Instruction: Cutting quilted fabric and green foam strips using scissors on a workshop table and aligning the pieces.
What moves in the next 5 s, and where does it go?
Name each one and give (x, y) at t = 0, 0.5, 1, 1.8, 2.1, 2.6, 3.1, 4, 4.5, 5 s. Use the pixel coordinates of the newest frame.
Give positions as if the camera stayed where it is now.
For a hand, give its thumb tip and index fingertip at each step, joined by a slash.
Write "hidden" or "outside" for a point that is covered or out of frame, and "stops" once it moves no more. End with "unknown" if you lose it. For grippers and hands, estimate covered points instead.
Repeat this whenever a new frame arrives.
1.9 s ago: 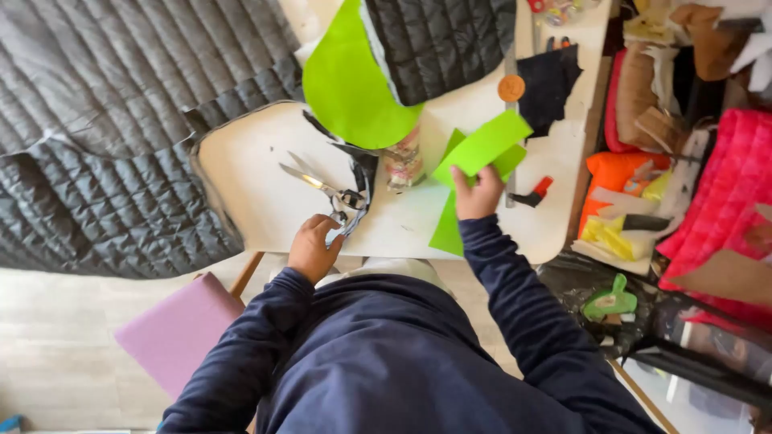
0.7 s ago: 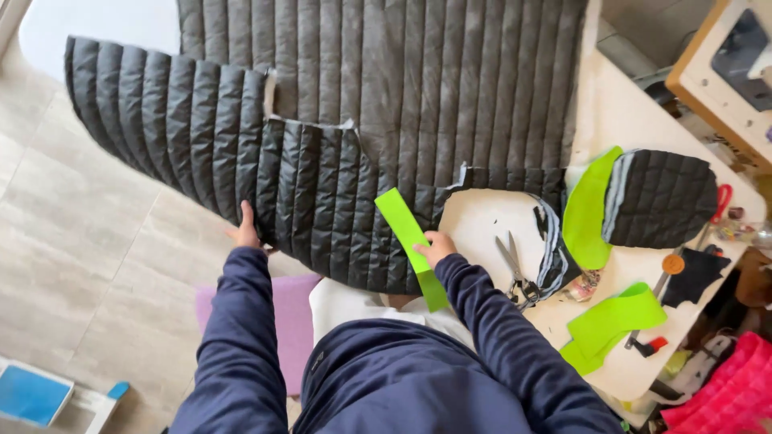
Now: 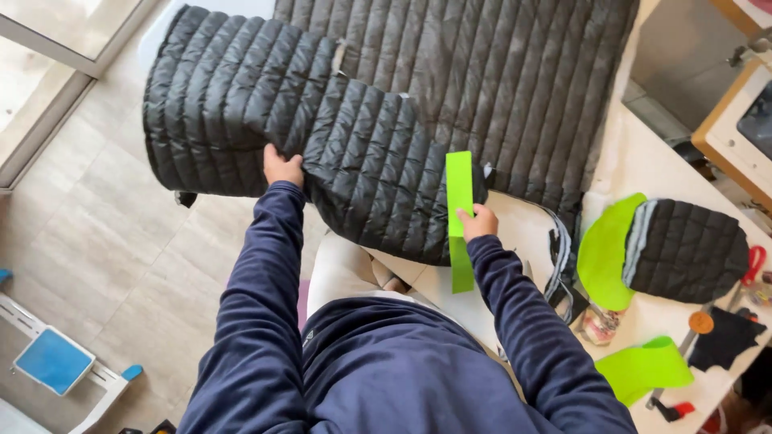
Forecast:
long green foam strip: (460, 219) (478, 215) (333, 122) (280, 143) (275, 194) (257, 181) (298, 167) (380, 168) (469, 134) (525, 212)
large gray quilted fabric: (404, 121) (397, 85) (377, 63) (352, 60) (352, 55) (313, 13) (285, 10) outside outside (319, 73)
left hand: (298, 155)/(282, 142) (207, 79)/(174, 54) (176, 74)/(185, 70) (299, 173)/(332, 140) (316, 153)/(343, 113) (282, 108)/(278, 56) (274, 103)/(237, 61) (267, 18)/(261, 26) outside outside
right hand: (458, 209)/(470, 206) (471, 219)/(485, 218) (334, 128)/(338, 122) (294, 159)/(314, 169) (292, 190)/(289, 184) (279, 186)/(285, 179) (325, 167)/(333, 161) (367, 192)/(367, 195) (461, 164)/(484, 181) (529, 234)/(540, 239)

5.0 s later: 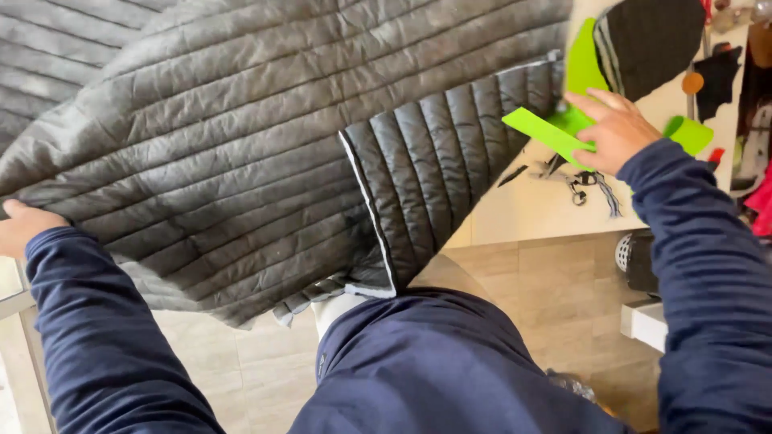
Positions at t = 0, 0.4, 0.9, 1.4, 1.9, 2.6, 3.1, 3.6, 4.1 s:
long green foam strip: (555, 136) (543, 219) (596, 202) (566, 178) (458, 168) (578, 169) (445, 172) (586, 161) (599, 153)
large gray quilted fabric: (265, 145) (258, 129) (351, 153) (367, 150) (334, 166) (318, 179) (321, 185) (340, 164) (315, 168)
left hand: outside/(2, 217) (315, 204)/(298, 185) (485, 271)/(510, 254) (441, 204)/(427, 151) (410, 161)/(395, 118) (424, 147)/(413, 153) (421, 149)/(415, 152) (472, 135)/(465, 139) (383, 161)/(379, 156)
right hand: (575, 153)/(581, 147) (544, 246)/(559, 251) (582, 222)/(576, 214) (538, 204)/(547, 203) (475, 185)/(475, 190) (567, 172)/(566, 185) (442, 159)/(452, 166) (594, 177)/(589, 171) (597, 170)/(590, 165)

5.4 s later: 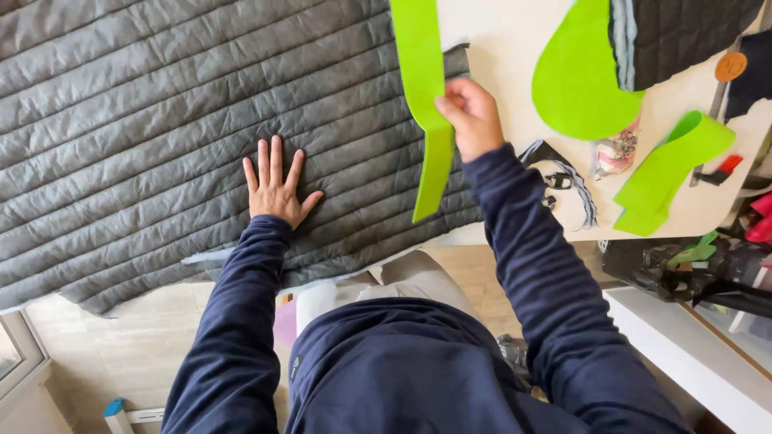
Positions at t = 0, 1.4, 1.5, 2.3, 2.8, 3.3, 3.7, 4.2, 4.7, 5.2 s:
long green foam strip: (429, 106) (400, 70) (401, 71) (409, 128) (413, 139) (409, 149) (425, 156) (419, 149) (418, 142) (416, 135)
large gray quilted fabric: (217, 127) (248, 134) (329, 238) stops
left hand: (322, 194)/(301, 151) (322, 196)/(306, 153) (321, 195)/(305, 153) (322, 196)/(305, 157) (348, 219)/(327, 195) (428, 211)/(411, 198) (430, 218)/(420, 203) stops
right hand: (432, 98)/(436, 89) (404, 48)/(423, 27) (412, 79)/(422, 60) (447, 215)/(451, 204) (476, 210)/(479, 202) (445, 202)/(447, 192) (457, 197)/(455, 182) (416, 174)/(394, 146) (424, 160)/(422, 130) (425, 145)/(430, 133)

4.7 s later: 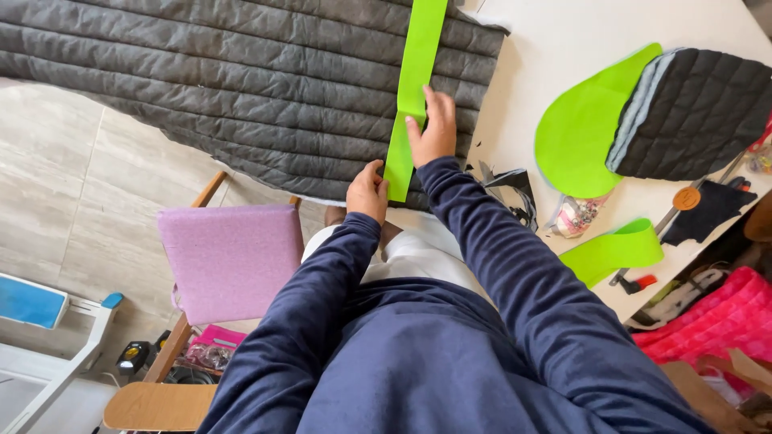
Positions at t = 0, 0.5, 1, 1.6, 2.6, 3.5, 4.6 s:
long green foam strip: (413, 99) (414, 94) (411, 96) (410, 93) (407, 99) (413, 106) (413, 125)
left hand: (386, 182)/(381, 161) (386, 180)/(381, 161) (387, 196)/(378, 182) (381, 188)/(378, 189) (358, 194)/(362, 202) (361, 198)/(350, 201) (373, 201)/(358, 202)
right hand: (409, 116)/(425, 82) (417, 110)/(427, 101) (418, 107)/(427, 101) (418, 105)/(425, 100) (399, 174)/(396, 126) (395, 192)/(399, 190) (404, 201)/(401, 193)

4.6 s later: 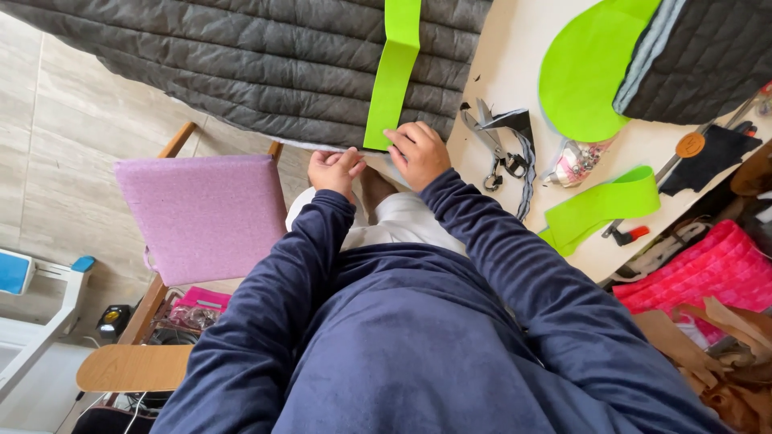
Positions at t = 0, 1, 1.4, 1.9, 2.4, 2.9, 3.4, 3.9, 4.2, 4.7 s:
long green foam strip: (399, 51) (390, 48) (395, 51) (392, 46) (386, 39) (398, 47) (398, 51) (399, 55) (402, 55) (407, 60)
large gray quilted fabric: (265, 54) (265, 54) (265, 54) (265, 54) (265, 54) (265, 54) (265, 54) (288, 65) (285, 65) (292, 78)
small sewing pin: hidden hidden hidden hidden hidden (616, 158) (384, 114) stops
left hand: (356, 147)/(339, 148) (363, 143)/(340, 160) (363, 144)/(340, 160) (361, 143)/(338, 151) (357, 142)/(333, 147) (365, 141)/(342, 156) (367, 142)/(350, 146) (379, 131)/(357, 136) (382, 132)/(365, 138) (381, 139)/(369, 142)
right hand: (390, 144)/(386, 134) (402, 34)/(415, 37) (406, 36)/(419, 41) (485, 200)/(489, 192) (606, 160)/(620, 155) (635, 158)/(631, 157) (382, 111)/(381, 112) stops

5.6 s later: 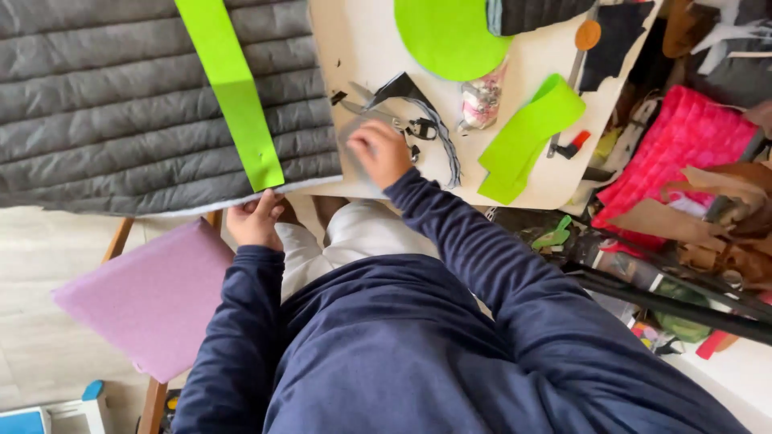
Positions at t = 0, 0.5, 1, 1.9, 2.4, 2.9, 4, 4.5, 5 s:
long green foam strip: (233, 82) (233, 82) (224, 63) (201, 15) outside outside outside outside outside
small sewing pin: hidden (493, 99) (518, 92) (292, 128) outside outside outside outside outside
left hand: (273, 190)/(256, 187) (287, 192)/(281, 195) (229, 86)/(225, 63) unknown
right hand: (354, 135)/(356, 134) (498, 96)/(497, 92) (522, 87)/(515, 90) (283, 111)/(294, 119) outside outside outside outside outside

